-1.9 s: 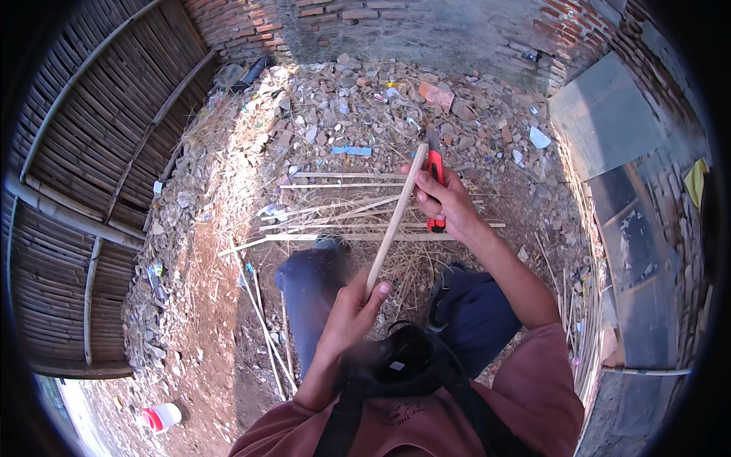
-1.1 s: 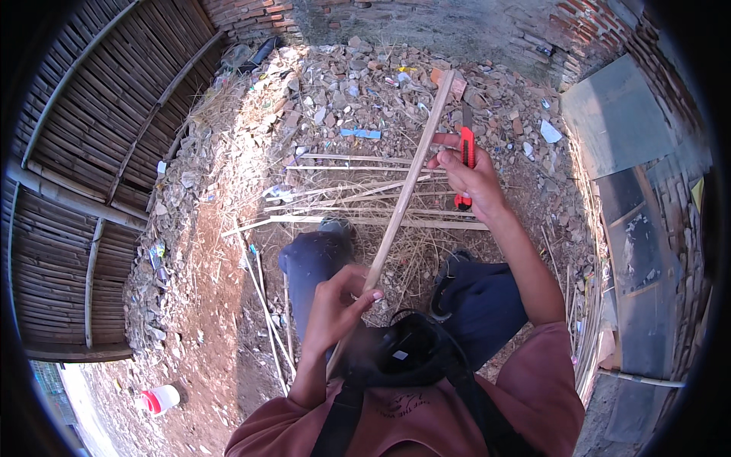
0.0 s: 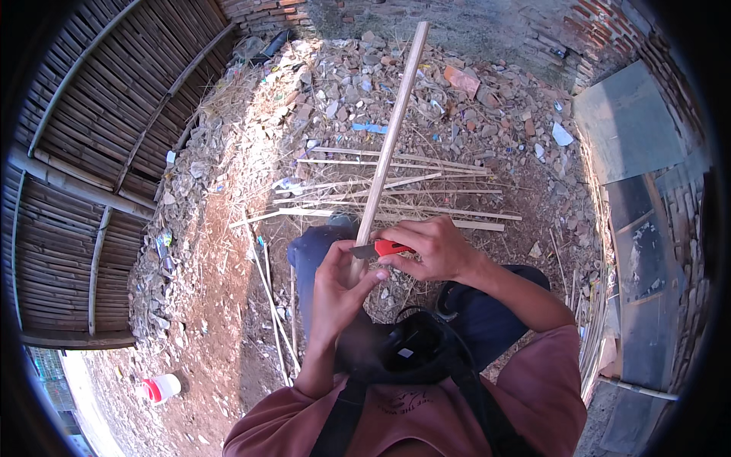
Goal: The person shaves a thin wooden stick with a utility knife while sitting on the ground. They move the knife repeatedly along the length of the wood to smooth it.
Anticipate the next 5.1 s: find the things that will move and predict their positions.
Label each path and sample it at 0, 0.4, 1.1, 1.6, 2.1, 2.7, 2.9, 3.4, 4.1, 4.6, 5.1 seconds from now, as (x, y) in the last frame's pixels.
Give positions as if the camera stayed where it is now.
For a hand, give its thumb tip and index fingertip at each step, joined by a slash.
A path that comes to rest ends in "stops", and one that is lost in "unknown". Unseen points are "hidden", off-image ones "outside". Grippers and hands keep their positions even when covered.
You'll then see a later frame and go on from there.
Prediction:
thin wooden stick: (382, 171) (380, 170) (376, 168) (378, 169) (378, 173) (392, 197) (406, 205) (390, 191) (388, 172) stops
red utility knife: (388, 248) (387, 247) (384, 243) (384, 244) (389, 230) (430, 165) (460, 133) (447, 167) (382, 260) (381, 258) (381, 249)
left hand: (384, 268)/(367, 247) (377, 261)/(363, 245) (375, 255)/(358, 253) (371, 257)/(357, 255) (373, 250)/(356, 260) (378, 268)/(364, 276) (384, 282)/(366, 287) (381, 277)/(365, 280) (383, 275)/(359, 263) (378, 264)/(365, 252) (379, 258)/(369, 260)
right hand: (386, 261)/(382, 238) (384, 258)/(378, 233) (382, 254)/(377, 230) (381, 254)/(378, 232) (383, 245)/(383, 222) (421, 175)/(425, 158) (452, 139)/(453, 128) (450, 167)/(440, 167) (380, 272)/(380, 252) (380, 266)/(378, 251) (381, 257)/(382, 244)

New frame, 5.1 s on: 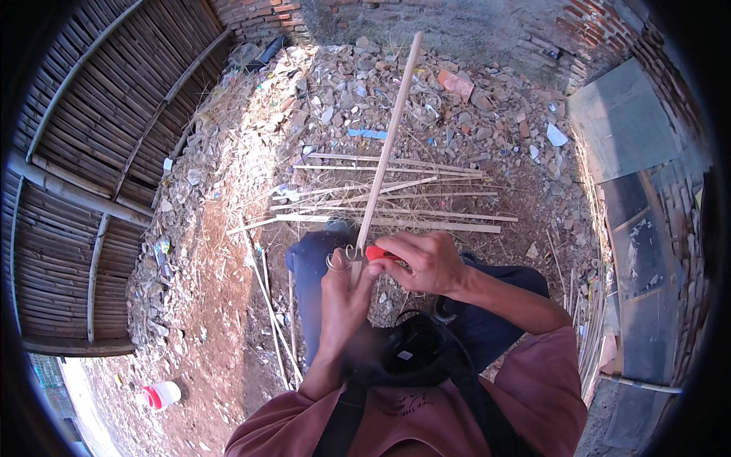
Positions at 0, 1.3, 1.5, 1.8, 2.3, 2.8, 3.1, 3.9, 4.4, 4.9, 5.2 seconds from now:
thin wooden stick: (379, 177) (375, 178) (377, 178) (377, 178) (374, 180) (379, 181) (377, 180) (381, 177) (394, 203) (400, 214) (411, 217)
red utility knife: (378, 252) (373, 265) (375, 264) (374, 262) (372, 256) (374, 248) (375, 244) (378, 240) (447, 147) (473, 125) (499, 154)
left hand: (376, 262)/(367, 264) (372, 275)/(364, 270) (372, 274)/(365, 267) (372, 270)/(365, 262) (367, 263)/(362, 257) (371, 256)/(364, 257) (373, 255)/(364, 264) (374, 256)/(365, 263) (380, 279)/(365, 288) (380, 284)/(367, 295) (384, 291)/(373, 299)
right hand: (378, 261)/(379, 247) (372, 277)/(370, 259) (373, 277)/(368, 257) (374, 274)/(369, 256) (370, 268)/(370, 251) (373, 260)/(374, 242) (377, 255)/(374, 236) (379, 251)/(377, 232) (443, 152)/(444, 139) (470, 124)/(472, 116) (489, 154)/(494, 154)

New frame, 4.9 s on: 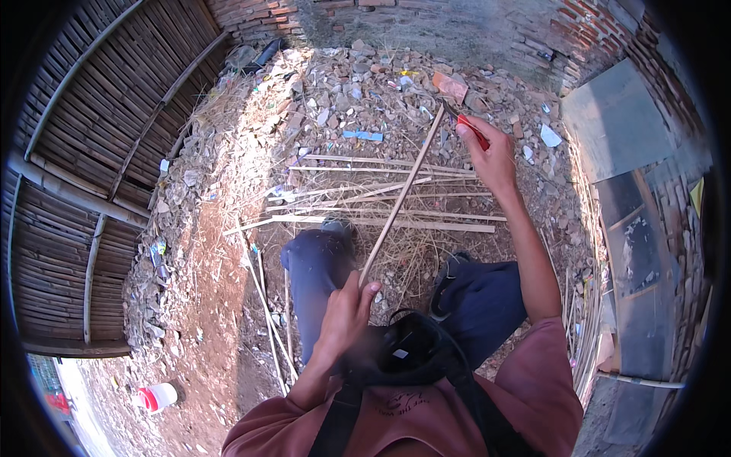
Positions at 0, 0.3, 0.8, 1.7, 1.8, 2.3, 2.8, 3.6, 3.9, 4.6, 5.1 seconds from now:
thin wooden stick: (395, 211) (406, 214) (381, 192) (378, 185) (377, 182) (379, 180) (374, 178) (391, 196) (378, 186) (369, 177) (375, 198)
red utility knife: (466, 125) (493, 153) (457, 205) (390, 241) (381, 261) (375, 263) (372, 253) (440, 156) (400, 216) (369, 253) (412, 174)
left hand: (375, 280)/(363, 291) (380, 287)/(368, 295) (356, 268)/(363, 281) (376, 276)/(366, 270) (386, 283)/(371, 269) (380, 269)/(370, 271) (374, 260)/(367, 261) (382, 280)/(372, 280) (379, 270)/(369, 270) (370, 261)/(362, 263) (373, 274)/(359, 289)
right hand: (463, 123)/(465, 115) (482, 153)/(487, 154) (445, 206)/(449, 203) (388, 255)/(389, 235) (379, 275)/(379, 254) (374, 275)/(372, 255) (371, 262)/(373, 245) (431, 162)/(436, 150) (396, 224)/(398, 207) (370, 262)/(368, 244) (404, 185)/(408, 168)

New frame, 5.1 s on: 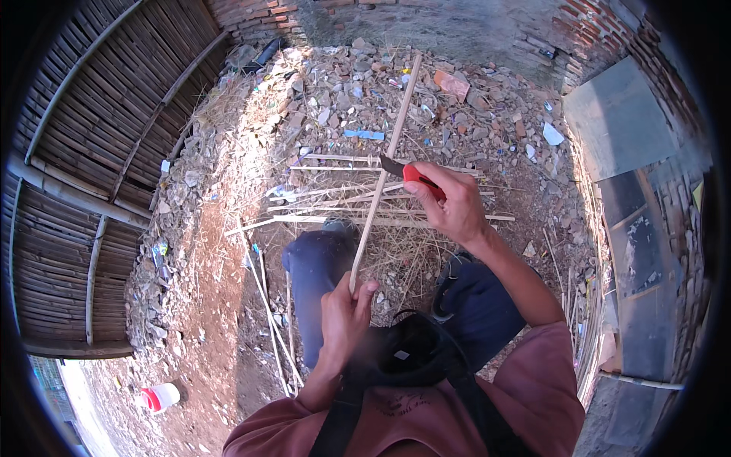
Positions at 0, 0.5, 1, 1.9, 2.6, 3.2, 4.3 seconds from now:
thin wooden stick: (376, 200) (382, 200) (381, 183) (378, 182) (366, 192) (383, 189) (379, 186)
red utility knife: (412, 176) (446, 152) (372, 266) (371, 255) (460, 152) (391, 253) (387, 235)
left hand: (374, 277)/(360, 292) (382, 286)/(359, 292) (379, 278)/(364, 275) (376, 267)/(366, 271) (354, 274)/(349, 281) (378, 278)/(362, 276) (375, 264)/(360, 275)
right hand: (405, 188)/(409, 170) (440, 162)/(441, 151) (373, 276)/(370, 258) (374, 262)/(371, 247) (453, 158)/(448, 155) (386, 270)/(388, 249) (379, 244)/(384, 224)

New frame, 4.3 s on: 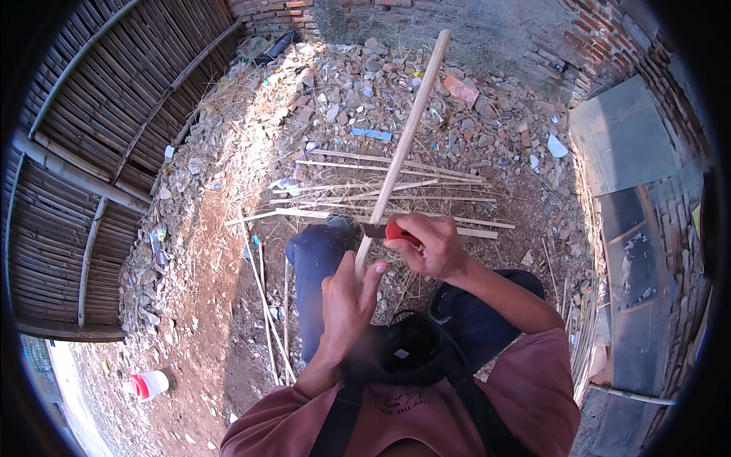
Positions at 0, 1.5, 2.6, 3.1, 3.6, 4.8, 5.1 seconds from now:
thin wooden stick: (389, 183) (389, 183) (385, 179) (373, 187) (386, 186) (380, 183) (380, 183)
red utility knife: (395, 232) (378, 272) (383, 243) (403, 235) (383, 264) (377, 256) (378, 248)
left hand: (381, 260)/(365, 271) (389, 283)/(368, 273) (383, 262)/(369, 271) (386, 271)/(359, 267) (384, 282)/(358, 266) (376, 264)/(353, 263) (375, 258)/(354, 266)
right hand: (387, 240)/(393, 221) (377, 282)/(372, 264) (380, 246)/(386, 228) (396, 247)/(399, 230) (382, 278)/(377, 261) (372, 269)/(376, 251) (373, 260)/(377, 242)

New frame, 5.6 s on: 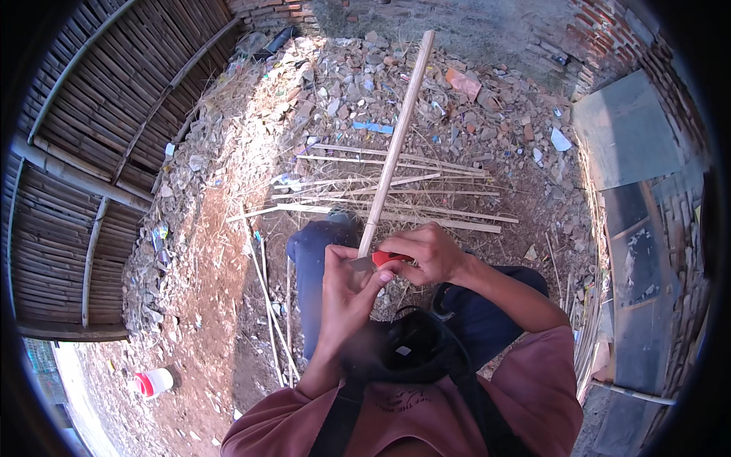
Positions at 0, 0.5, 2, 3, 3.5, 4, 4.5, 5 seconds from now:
thin wooden stick: (386, 178) (378, 178) (389, 183) (382, 175) (383, 180) (387, 189) (394, 201) (391, 187)
red utility knife: (383, 258) (378, 258) (397, 248) (380, 245) (403, 207) (419, 183) (454, 97) (506, 130)
left hand: (386, 268)/(359, 255) (380, 264)/(354, 262) (394, 274)/(359, 259) (380, 256)/(351, 264) (382, 261)/(355, 265) (383, 271)/(358, 274) (386, 280)/(361, 280) (363, 275)/(356, 278)
right hand: (382, 268)/(380, 251) (375, 269)/(376, 251) (391, 261)/(395, 241) (376, 256)/(382, 241) (392, 220)/(403, 201) (411, 190)/(419, 175) (448, 100)/(449, 96) (494, 137)/(508, 137)

